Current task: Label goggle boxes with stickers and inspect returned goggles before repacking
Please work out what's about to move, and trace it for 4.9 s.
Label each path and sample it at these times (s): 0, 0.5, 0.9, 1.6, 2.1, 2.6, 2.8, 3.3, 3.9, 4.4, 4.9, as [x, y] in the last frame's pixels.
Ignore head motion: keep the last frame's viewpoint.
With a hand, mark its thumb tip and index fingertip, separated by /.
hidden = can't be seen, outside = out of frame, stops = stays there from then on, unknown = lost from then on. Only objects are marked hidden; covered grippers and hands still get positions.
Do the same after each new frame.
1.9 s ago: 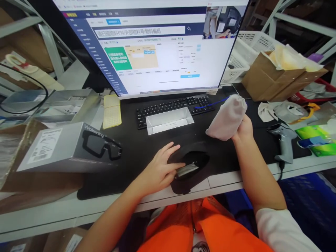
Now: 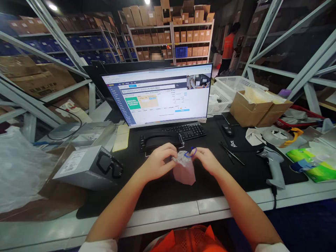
black glasses case: [163, 142] [163, 142] [163, 142] [163, 142] [163, 142] [163, 142] [163, 142] [163, 142] [163, 142] [171, 140] [167, 142]
grey drawstring pouch: [184, 169] [175, 166] [172, 168] [188, 153] [188, 148] [178, 147] [184, 148] [192, 142] [190, 134] stops
white protective sleeve: hidden hidden hidden hidden [217, 143] [217, 148] [213, 149] [209, 150] stops
left hand: [176, 160]/[178, 162] [178, 163]/[173, 165] [177, 166]/[179, 165] [181, 157]/[183, 154] [168, 142]/[168, 146] [158, 136]/[161, 136] [167, 154]/[165, 138] [177, 145]/[174, 141] [178, 125]/[173, 139] [166, 148]/[164, 130] [158, 151]/[162, 134]
right hand: [193, 149]/[196, 156] [185, 166]/[192, 168] [186, 166]/[185, 165] [215, 143]/[211, 150] [236, 136]/[231, 139] [241, 133]/[234, 138] [236, 133]/[230, 138] [229, 133]/[225, 139] stops

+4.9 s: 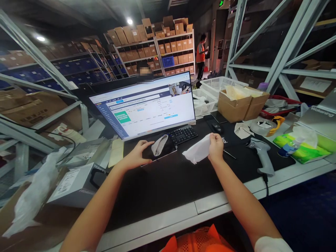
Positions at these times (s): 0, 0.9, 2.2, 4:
black glasses case: [159, 150] [153, 157] stops
grey drawstring pouch: [160, 145] [167, 142] [169, 153] [169, 153]
white protective sleeve: [197, 150] [197, 151] [173, 169] hidden
left hand: [150, 160]/[153, 143] [168, 149]/[170, 140] [158, 170]/[157, 179] unknown
right hand: [212, 132]/[210, 139] [211, 132]/[210, 139] [186, 152]/[183, 154] [199, 141]/[194, 143]

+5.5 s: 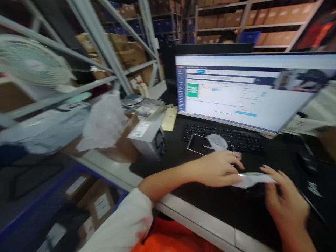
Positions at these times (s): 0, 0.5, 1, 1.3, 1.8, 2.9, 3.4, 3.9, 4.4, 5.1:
clear goggles: [253, 186] [243, 189] [235, 191] [241, 218] [246, 208] [256, 215] [233, 234] [218, 172] [212, 165] [205, 162]
white protective strip: [255, 179] [245, 173] [236, 168] [214, 147] [205, 143] hidden hidden hidden hidden hidden
light grey cleaning cloth: outside outside outside outside outside outside outside outside [257, 146] [225, 158]
left hand: [240, 182]/[235, 182] [245, 198]/[248, 201] [250, 190]/[255, 182] [219, 142]/[229, 151] [205, 144]/[201, 146] [243, 198]/[261, 201] [262, 249]/[270, 250] [220, 180]/[224, 154] [227, 177]/[229, 149] [225, 173]/[219, 146]

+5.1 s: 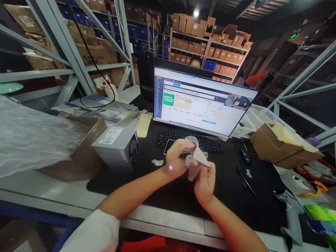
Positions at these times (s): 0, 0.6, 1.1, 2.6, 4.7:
clear goggles: [184, 162] [190, 163] [190, 164] [187, 159] [179, 152]
light grey cleaning cloth: [197, 161] [209, 160] hidden [227, 158] [261, 168]
left hand: [200, 169]/[195, 147] [204, 158]/[203, 145] [197, 151]/[199, 150] [180, 158]/[192, 141] [180, 148]/[187, 139]
right hand: [205, 170]/[199, 174] [215, 161]/[210, 162] unknown

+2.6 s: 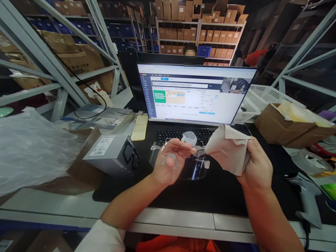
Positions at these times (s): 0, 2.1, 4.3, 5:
clear goggles: [177, 162] [167, 155] [166, 122] [193, 150]
light grey cleaning cloth: [229, 148] [268, 153] stops
left hand: [168, 162]/[181, 140] [167, 152]/[177, 138] [175, 125]/[170, 119] [195, 152]/[198, 145]
right hand: [251, 138]/[242, 143] [230, 142]/[232, 133] [324, 131]/[324, 139] [211, 138]/[213, 140]

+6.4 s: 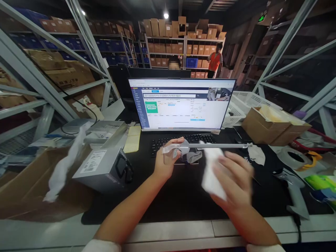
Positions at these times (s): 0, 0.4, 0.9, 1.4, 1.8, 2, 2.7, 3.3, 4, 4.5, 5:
clear goggles: [180, 153] [175, 144] [171, 142] [174, 142] [172, 140] [162, 141] [179, 156] [166, 148] [172, 153] [167, 143] [165, 155]
white tissue wipe: [213, 172] [183, 145] [181, 144] [183, 144] [184, 142] [200, 137] [190, 148] [234, 130] [183, 154] [185, 145] [183, 150]
left hand: [180, 151]/[179, 141] [181, 149]/[177, 139] [173, 142]/[169, 134] [177, 145]/[172, 138] [172, 141]/[168, 136] [164, 138]/[161, 132] [178, 156]/[180, 145] [170, 146]/[169, 139] [175, 152]/[167, 147] [167, 141]/[162, 137] [167, 153]/[167, 142]
right hand: [203, 166]/[198, 158] [183, 157]/[177, 143] [181, 154]/[176, 140] [181, 156]/[177, 141] [182, 153]/[176, 142] [202, 144]/[198, 134] [202, 155]/[189, 146] [247, 136]/[237, 124] [182, 167]/[175, 154] [191, 155]/[181, 149] unknown

